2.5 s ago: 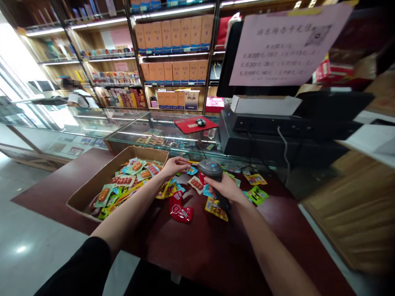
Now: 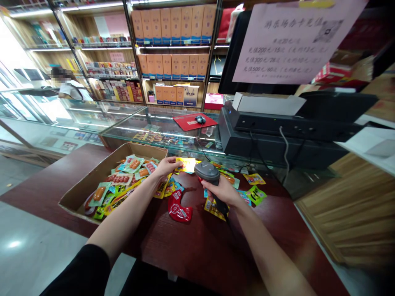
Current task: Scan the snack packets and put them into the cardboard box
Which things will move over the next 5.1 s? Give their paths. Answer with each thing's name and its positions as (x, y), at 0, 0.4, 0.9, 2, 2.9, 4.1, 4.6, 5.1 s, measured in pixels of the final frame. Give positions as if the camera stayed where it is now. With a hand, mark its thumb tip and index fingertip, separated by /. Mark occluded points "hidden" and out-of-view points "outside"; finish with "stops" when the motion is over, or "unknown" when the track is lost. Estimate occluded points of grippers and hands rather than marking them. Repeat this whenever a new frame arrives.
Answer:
gray handheld barcode scanner: (209, 174) (208, 175) (203, 178) (219, 170) (224, 169) (208, 176) stops
yellow and red snack packet: (186, 164) (184, 163) (136, 158) hidden hidden hidden hidden hidden
light blue snack packet: (207, 193) (207, 193) (207, 193) (207, 193) (219, 186) (186, 170) (183, 163) (182, 164)
left hand: (185, 163)/(184, 161) (183, 161)/(182, 159) (135, 157)/(135, 155) (186, 159)/(185, 157) (210, 195)/(215, 187) (182, 165)/(177, 166) (180, 160)/(175, 157) (183, 162)/(176, 159)
right hand: (201, 183)/(206, 188) (201, 183)/(205, 188) (195, 188)/(201, 191) (211, 178)/(215, 185) (216, 175)/(218, 180) (200, 183)/(205, 187) stops

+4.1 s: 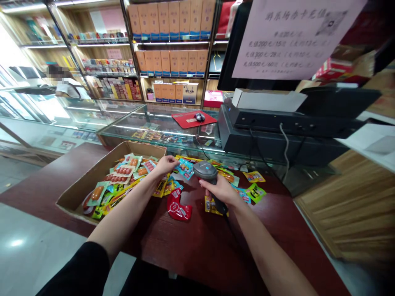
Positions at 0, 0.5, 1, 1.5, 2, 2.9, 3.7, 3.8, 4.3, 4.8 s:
gray handheld barcode scanner: (207, 173) (206, 173) (205, 173) (205, 173) (207, 173) (212, 170) (215, 169) (215, 169) (208, 174) (206, 173)
light blue snack packet: (185, 169) (181, 161) (180, 162) (181, 162) (163, 156) hidden hidden hidden hidden hidden
left hand: (181, 163)/(176, 164) (179, 158)/(173, 155) (182, 160)/(175, 157) (182, 161)/(176, 158) (167, 153)/(161, 150) (168, 152)/(164, 152) (193, 181)/(194, 171) (194, 181)/(192, 177) (187, 181)/(182, 173) (186, 166)/(183, 161)
right hand: (199, 181)/(204, 185) (199, 181)/(204, 185) (197, 183)/(205, 187) (198, 183)/(204, 188) (198, 183)/(205, 187) (203, 179)/(208, 185) (206, 177)/(211, 183) (206, 177)/(211, 183) (200, 183)/(206, 187) (200, 181)/(206, 187)

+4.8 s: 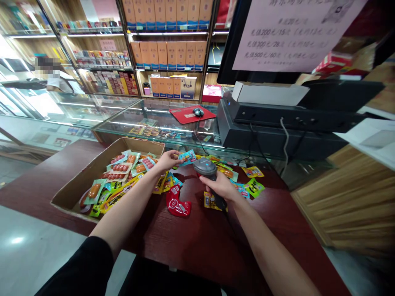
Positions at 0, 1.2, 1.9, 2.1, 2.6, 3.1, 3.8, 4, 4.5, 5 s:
gray handheld barcode scanner: (206, 169) (209, 167) (203, 171) (205, 170) (220, 165) (236, 167) (192, 165) (192, 161) (196, 169) hidden
yellow snack packet: (214, 201) (214, 201) (214, 201) (214, 201) (214, 201) (213, 202) (171, 153) (171, 152) (174, 158) (175, 159)
left hand: (185, 163)/(182, 157) (181, 152)/(178, 147) (123, 144)/(125, 143) (139, 146)/(140, 145) (208, 178)/(205, 175) (214, 206)/(221, 199) (170, 153)/(167, 150) (169, 151)/(166, 149) (174, 157)/(167, 155) (175, 159)/(166, 157)
right hand: (200, 178)/(206, 183) (200, 176)/(205, 180) (193, 181)/(200, 186) (196, 180)/(201, 184) (210, 174)/(214, 181) (224, 175)/(229, 182) (183, 175)/(190, 180) (184, 172)/(192, 176) (189, 180)/(193, 179) unknown

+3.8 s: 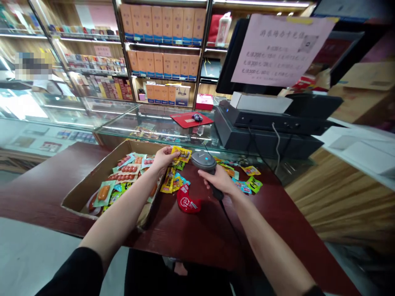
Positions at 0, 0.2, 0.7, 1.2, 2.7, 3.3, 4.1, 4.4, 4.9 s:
gray handheld barcode scanner: (205, 163) (204, 160) (209, 167) hidden (220, 164) (233, 157) (230, 161) (220, 165) (214, 172)
yellow snack packet: hidden hidden hidden hidden (183, 162) (182, 160) (198, 179) (195, 180) (191, 162)
left hand: (182, 153)/(177, 151) (181, 151)/(176, 150) (186, 156)/(178, 156) (187, 158)/(178, 157) (163, 148)/(157, 153) (185, 169)/(182, 162) (195, 177)/(198, 174) (193, 178)/(191, 172) (188, 162)/(180, 159)

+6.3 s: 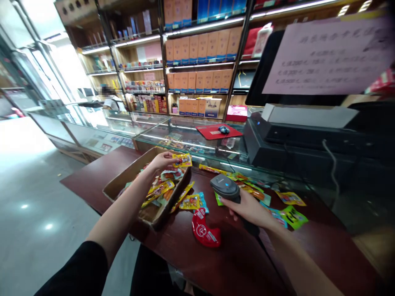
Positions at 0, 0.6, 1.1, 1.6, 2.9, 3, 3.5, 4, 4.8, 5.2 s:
gray handheld barcode scanner: (227, 189) (226, 190) (246, 184) (250, 186) (241, 185) (241, 185) (241, 184) (236, 187) (234, 190) (241, 187)
lime green snack packet: (220, 198) (220, 198) (220, 198) (222, 198) (213, 167) (213, 167) (213, 168) (190, 157) hidden hidden
left hand: (182, 160)/(172, 158) (150, 153)/(147, 156) (214, 175)/(207, 174) (224, 191)/(219, 185) (211, 166)/(207, 164) (212, 167)/(208, 164) (212, 168)/(209, 165) (188, 157)/(185, 156) (176, 159)/(174, 158) (215, 175)/(212, 173)
right hand: (220, 200)/(226, 199) (218, 200)/(226, 201) (238, 195)/(241, 196) (244, 196)/(246, 198) (235, 196)/(240, 198) (235, 196)/(240, 199) (235, 196)/(240, 199) (230, 198)/(234, 198) (228, 202)/(233, 201) (234, 200)/(235, 196)

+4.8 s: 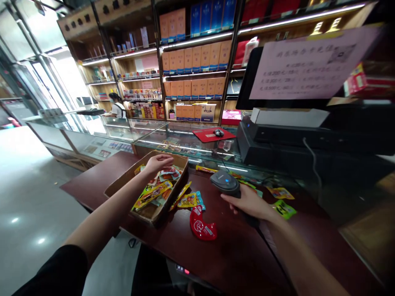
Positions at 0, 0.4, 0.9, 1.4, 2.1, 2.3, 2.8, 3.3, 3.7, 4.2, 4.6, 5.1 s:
gray handheld barcode scanner: (226, 185) (232, 182) (232, 183) (230, 183) (229, 184) (231, 183) (232, 184) (231, 184) (232, 184) (222, 188) (224, 187) (238, 180)
yellow snack packet: (188, 200) (188, 200) (186, 202) (186, 201) (203, 181) (205, 177) (206, 176) (207, 177) (203, 169) (144, 165) hidden hidden
light blue snack packet: (200, 201) (200, 201) (200, 201) (201, 204) (206, 193) stops
left hand: (174, 160)/(172, 159) (210, 174)/(207, 172) (196, 202)/(205, 200) (190, 203)/(197, 202) (204, 175)/(198, 173) (205, 174)/(201, 173) (205, 174)/(201, 174) (205, 175)/(202, 174) (200, 167)/(196, 166) (143, 162)/(141, 163) (156, 161)/(156, 162) (213, 171)/(211, 171)
right hand: (221, 195)/(226, 196) (226, 193)/(228, 191) (227, 193)/(230, 194) (227, 194)/(229, 193) (225, 195)/(228, 193) (226, 193)/(229, 194) (227, 194)/(230, 195) (227, 195)/(230, 195) (227, 194)/(231, 196) (216, 199)/(222, 200) (218, 198)/(225, 198) (231, 190)/(235, 194)

